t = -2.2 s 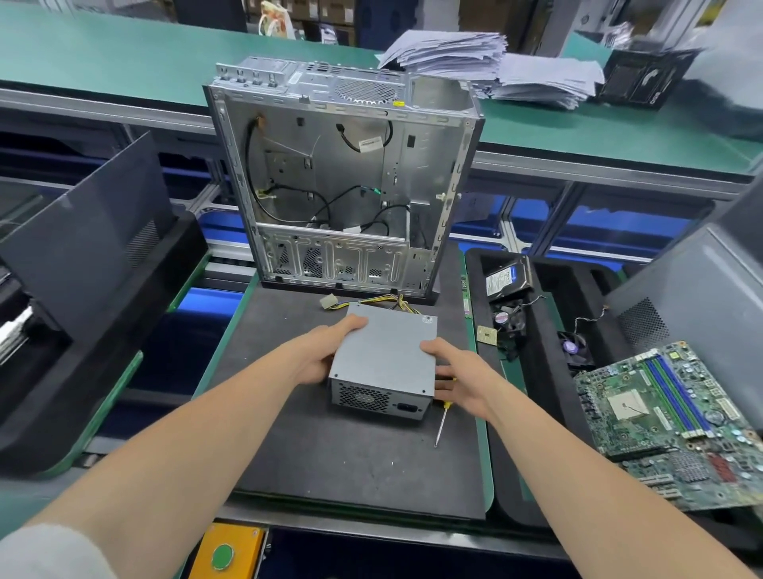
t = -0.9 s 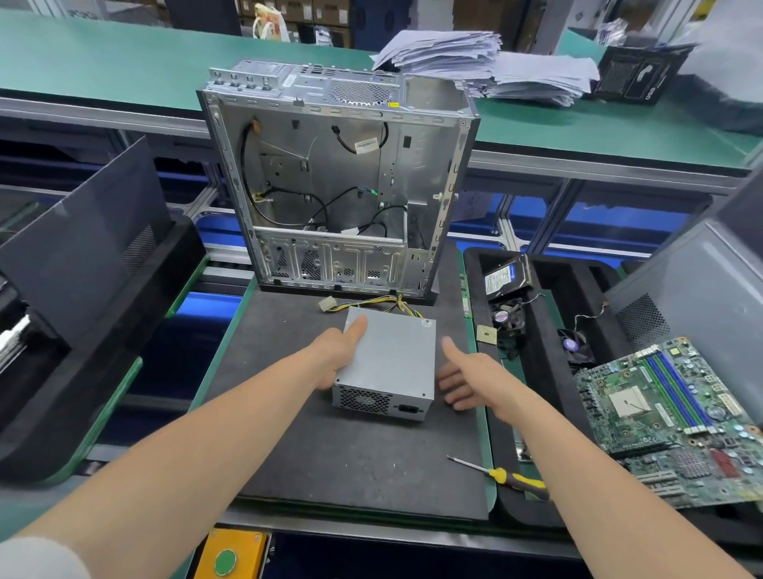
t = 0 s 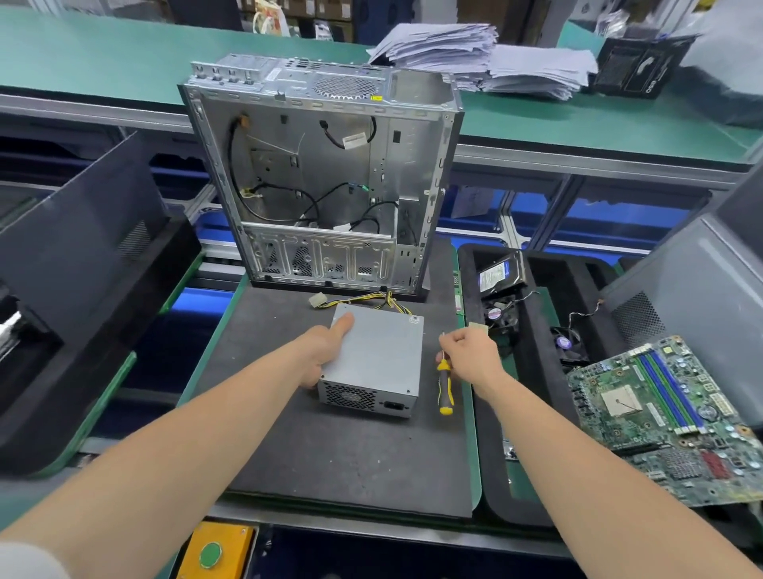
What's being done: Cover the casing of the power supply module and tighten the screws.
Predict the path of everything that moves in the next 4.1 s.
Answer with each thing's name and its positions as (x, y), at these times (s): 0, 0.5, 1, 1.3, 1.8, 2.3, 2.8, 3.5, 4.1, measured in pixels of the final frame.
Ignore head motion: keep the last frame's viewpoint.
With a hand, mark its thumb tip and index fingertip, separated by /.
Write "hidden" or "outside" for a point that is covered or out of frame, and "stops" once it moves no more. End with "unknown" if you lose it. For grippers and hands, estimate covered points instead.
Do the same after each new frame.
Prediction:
grey metal power supply unit: (372, 358) (372, 359) (371, 360) (371, 370) (367, 364) (336, 351) (333, 346) (326, 348) (337, 333)
yellow and black screwdriver: (445, 382) (422, 389) stops
left hand: (348, 311)/(339, 341) (349, 313)/(346, 346) (342, 311)/(344, 329) (340, 306)/(336, 327) (320, 308)/(323, 332) (273, 321)/(291, 332) (290, 335)/(315, 321) (301, 323)/(307, 329) (323, 343)/(309, 290)
right hand: (446, 339)/(444, 362) (415, 318)/(408, 328) (407, 317)/(409, 329) (410, 314)/(411, 334) (399, 323)/(390, 331) (344, 332)/(350, 284) (330, 359)/(329, 273) (313, 355)/(326, 293) (341, 341)/(319, 275)

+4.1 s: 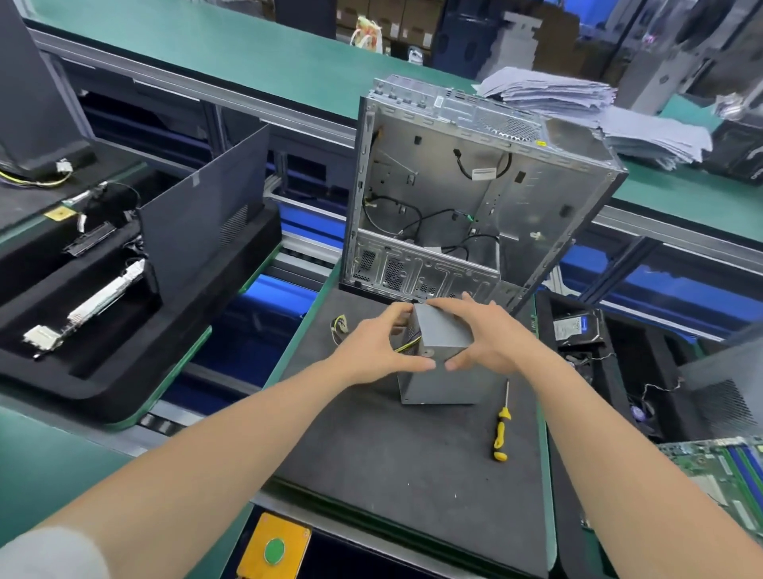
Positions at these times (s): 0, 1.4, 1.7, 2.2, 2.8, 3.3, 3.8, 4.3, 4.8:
grey metal power supply unit: (444, 358) (460, 361) (463, 360) (466, 360) (458, 361) (447, 350) (437, 364) (431, 375) (416, 383)
left hand: (435, 367)/(419, 309) (417, 329)/(403, 311) (417, 326)/(418, 328) (416, 324)/(418, 329) (412, 305)/(424, 309) (413, 312)/(410, 329) (415, 359)/(391, 359) (390, 341)/(371, 363) (378, 356)/(374, 364)
right hand: (445, 367)/(431, 297) (486, 328)/(488, 329) (486, 321)/(482, 323) (482, 347)/(483, 313) (479, 329)/(472, 322) (475, 320)/(474, 328) (466, 369)/(475, 323) (452, 380)/(486, 376) (429, 358)/(435, 340)

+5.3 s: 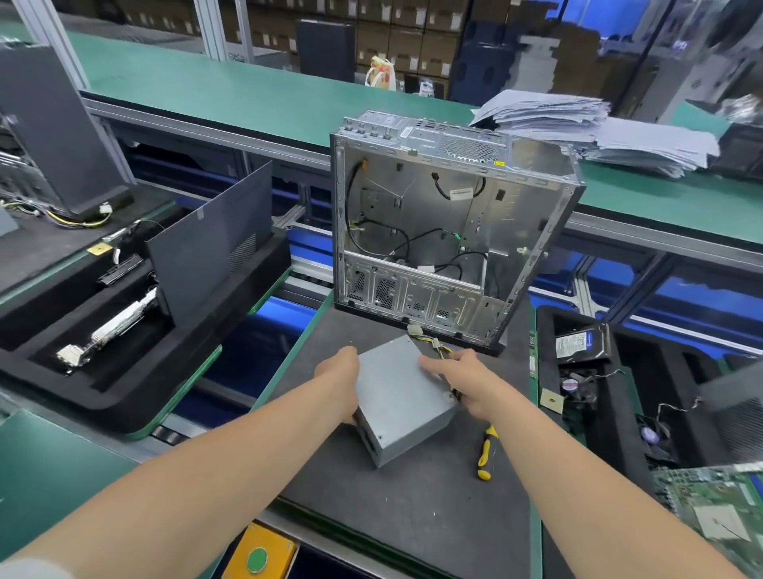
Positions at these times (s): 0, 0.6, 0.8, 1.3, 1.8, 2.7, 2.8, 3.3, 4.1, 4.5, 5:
grey metal power supply unit: (402, 398) (410, 374) (408, 376) (409, 368) (411, 364) (411, 369) (414, 375) (411, 381) (400, 398) (409, 393) (406, 390)
left hand: (355, 356)/(358, 365) (373, 326)/(363, 328) (377, 338)/(357, 335) (373, 329)/(370, 328) (372, 330)/(372, 326) (419, 328)/(394, 312) (447, 379)/(420, 324) (422, 329)/(389, 347) (382, 346)/(378, 357) (388, 348)/(384, 321) (538, 408)/(560, 409)
right hand: (418, 359)/(445, 360) (444, 322)/(432, 347) (445, 324)/(433, 348) (432, 332)/(429, 343) (427, 334)/(430, 347) (432, 322)/(435, 351) (429, 323)/(434, 347) (471, 334)/(460, 323) (439, 390)/(449, 379) (467, 374)/(471, 366) (616, 461)/(613, 446)

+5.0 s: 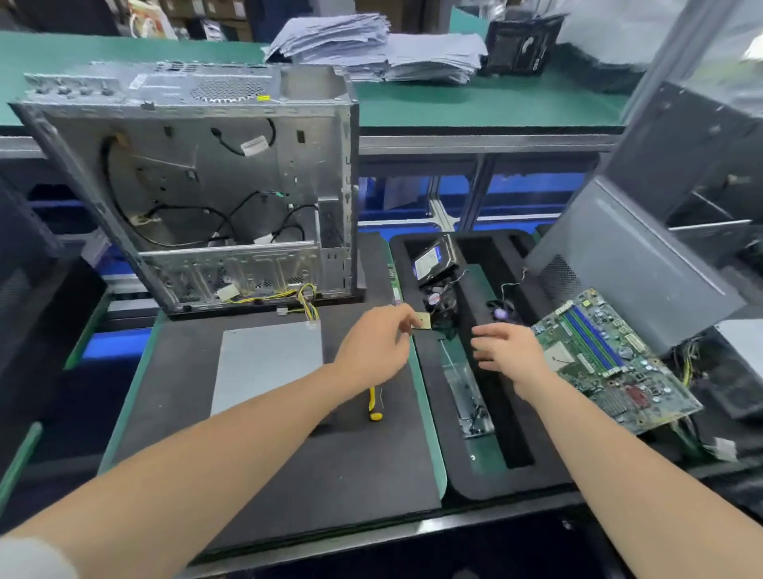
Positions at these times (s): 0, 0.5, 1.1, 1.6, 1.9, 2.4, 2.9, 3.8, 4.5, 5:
yellow and black screwdriver: (374, 401) (374, 401) (374, 401) (374, 401) (374, 401) (374, 401) (377, 381) (297, 259) (247, 278) (248, 280)
left hand: (400, 335)/(418, 328) (459, 383)/(467, 388) (469, 404)/(474, 406) (469, 410)/(469, 410) (473, 398)/(476, 398) (480, 358)/(474, 359) (386, 314)/(387, 316) (223, 335)/(221, 329) (225, 333)/(224, 328) (228, 333)/(228, 326)
right hand: (476, 349)/(472, 337) (499, 388)/(508, 377) (501, 389)/(505, 375) (501, 388)/(505, 374) (504, 387)/(510, 375) (503, 387)/(508, 374) (372, 384)/(396, 391) (281, 258)/(280, 267) (236, 269)/(234, 275) (231, 275)/(229, 276)

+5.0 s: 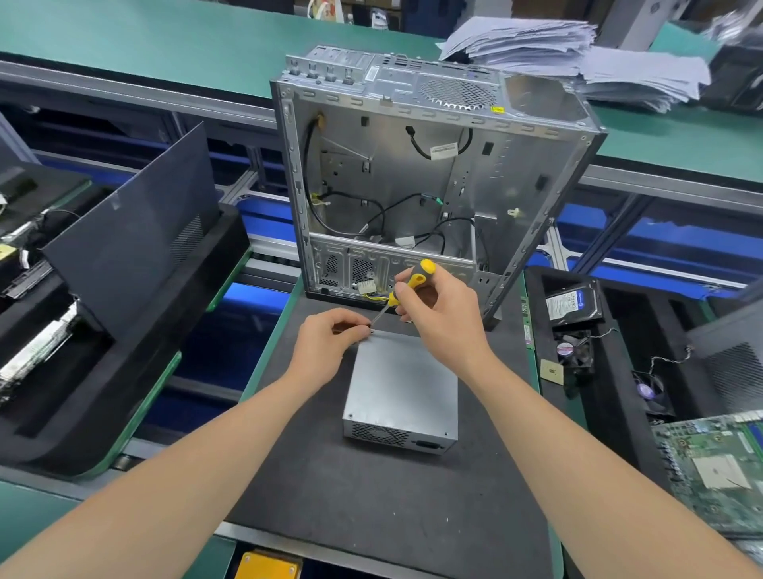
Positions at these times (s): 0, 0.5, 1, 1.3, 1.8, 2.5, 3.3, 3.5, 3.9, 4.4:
yellow and black screwdriver: (407, 289) (391, 285) (384, 281) (386, 284) (378, 285) (381, 292) (376, 294) (379, 290) (375, 294) (386, 290)
right hand: (401, 284)/(399, 284) (386, 280)/(393, 277) (376, 281)/(381, 271) (372, 281)/(398, 276) (364, 277)/(390, 277) (372, 266)/(400, 275) (386, 289)/(374, 291) (370, 281)/(383, 281) (366, 280)/(366, 278) (371, 267)/(400, 282)

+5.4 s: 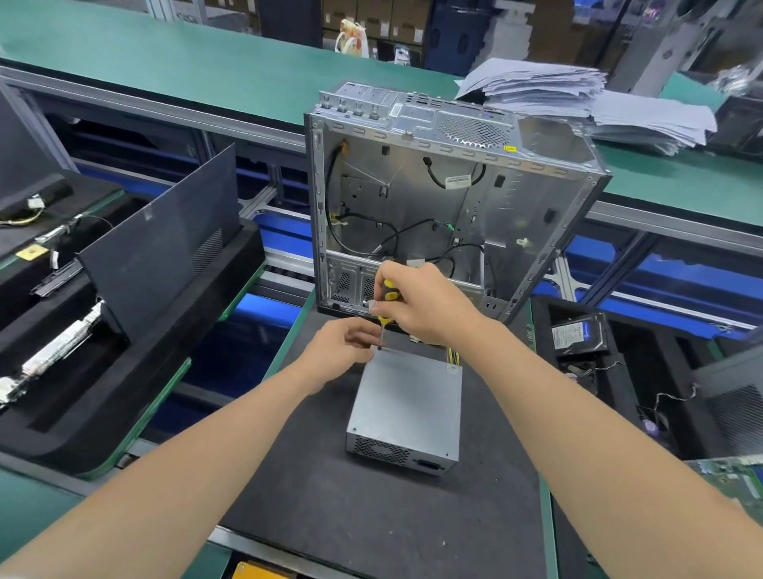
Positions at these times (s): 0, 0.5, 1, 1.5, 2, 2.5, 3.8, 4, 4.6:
yellow and black screwdriver: (387, 306) (384, 307) (393, 302) (390, 296) (389, 311) (390, 307) (389, 304) (396, 306) (523, 406)
left hand: (369, 355)/(381, 335) (374, 353)/(381, 337) (374, 352)/(382, 335) (373, 354)/(382, 336) (376, 347)/(382, 344) (379, 349)/(387, 342) (377, 349)/(385, 342) (378, 350)/(387, 338) (442, 353)/(464, 354)
right hand: (372, 305)/(384, 296) (381, 314)/(370, 306) (371, 294)/(390, 288) (366, 289)/(393, 290) (382, 318)/(368, 308) (386, 313)/(369, 297) (386, 312)/(377, 301) (388, 311)/(386, 302) (525, 414)/(533, 415)

